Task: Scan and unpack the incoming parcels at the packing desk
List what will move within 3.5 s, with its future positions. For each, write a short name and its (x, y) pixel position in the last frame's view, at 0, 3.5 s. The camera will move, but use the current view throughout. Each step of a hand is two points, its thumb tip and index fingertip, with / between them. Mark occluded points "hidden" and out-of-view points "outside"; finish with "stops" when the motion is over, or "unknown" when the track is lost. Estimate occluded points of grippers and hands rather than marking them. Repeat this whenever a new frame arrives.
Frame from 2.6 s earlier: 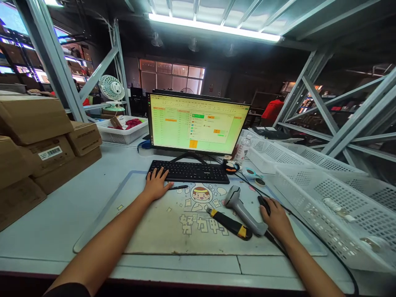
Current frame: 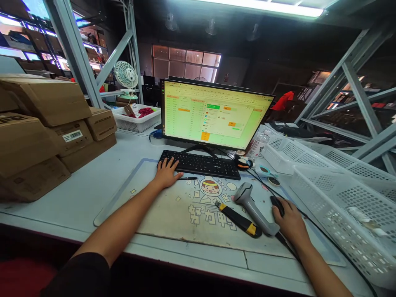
right hand: (273, 204)/(274, 197) outside/(44, 277)

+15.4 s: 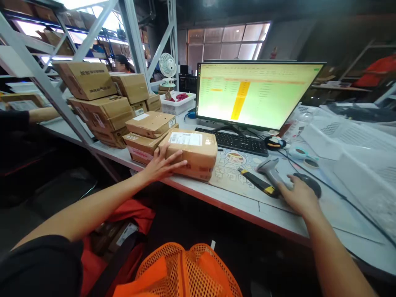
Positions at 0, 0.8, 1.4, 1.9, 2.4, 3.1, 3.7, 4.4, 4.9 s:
grey barcode scanner: (272, 173) (270, 168) (267, 163) (279, 181) stops
yellow and black utility knife: (259, 182) (259, 182) (259, 182) (259, 182) (259, 182) (249, 169) (245, 191) (251, 172) (232, 179)
cardboard box with purple-printed tape: (191, 153) (222, 158) (206, 156) (202, 158) (204, 160) (203, 159) (204, 158) (201, 154) (202, 154)
left hand: (171, 172)/(186, 161) (190, 171)/(215, 173) (186, 166)/(202, 141) (194, 136)/(194, 134) (193, 135)/(193, 134) (192, 135)/(192, 134) (188, 134)/(189, 135) (205, 157)/(200, 143) (206, 159)/(199, 147)

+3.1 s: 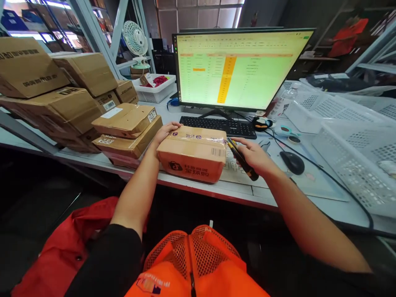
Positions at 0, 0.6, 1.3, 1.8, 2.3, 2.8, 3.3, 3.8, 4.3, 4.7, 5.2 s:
yellow and black utility knife: (242, 159) (241, 185) (245, 162) (227, 176) (214, 125) (162, 131) (203, 149) (238, 164) stops
left hand: (178, 128)/(178, 127) (173, 128)/(175, 128) (196, 153)/(188, 138) (197, 155)/(188, 142) (202, 163)/(189, 144) (201, 159)/(189, 148) (202, 157)/(191, 143) (201, 157)/(190, 145) (202, 158)/(191, 145) (202, 157)/(191, 147) (202, 159)/(190, 148)
right hand: (238, 148)/(230, 140) (236, 169)/(233, 158) (230, 151)/(232, 139) (216, 165)/(217, 151) (215, 129)/(210, 117) (178, 127)/(172, 131) unknown

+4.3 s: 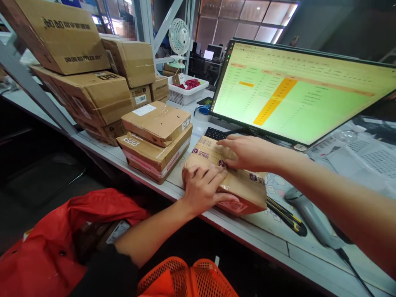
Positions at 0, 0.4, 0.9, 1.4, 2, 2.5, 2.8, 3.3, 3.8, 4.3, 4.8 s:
left hand: (238, 194)/(227, 173) (238, 193)/(224, 173) (240, 196)/(224, 176) (223, 188)/(215, 160) (223, 187)/(213, 166) (221, 189)/(214, 166) (225, 183)/(214, 164) (232, 161)/(222, 156) (206, 212)/(209, 204) (214, 163)/(222, 175) (186, 139)/(201, 143)
right hand: (224, 159)/(216, 147) (216, 157)/(212, 149) (216, 155)/(209, 145) (219, 157)/(211, 140) (217, 158)/(206, 142) (234, 143)/(234, 128) (245, 138)/(250, 146) (239, 136)/(241, 148) unknown

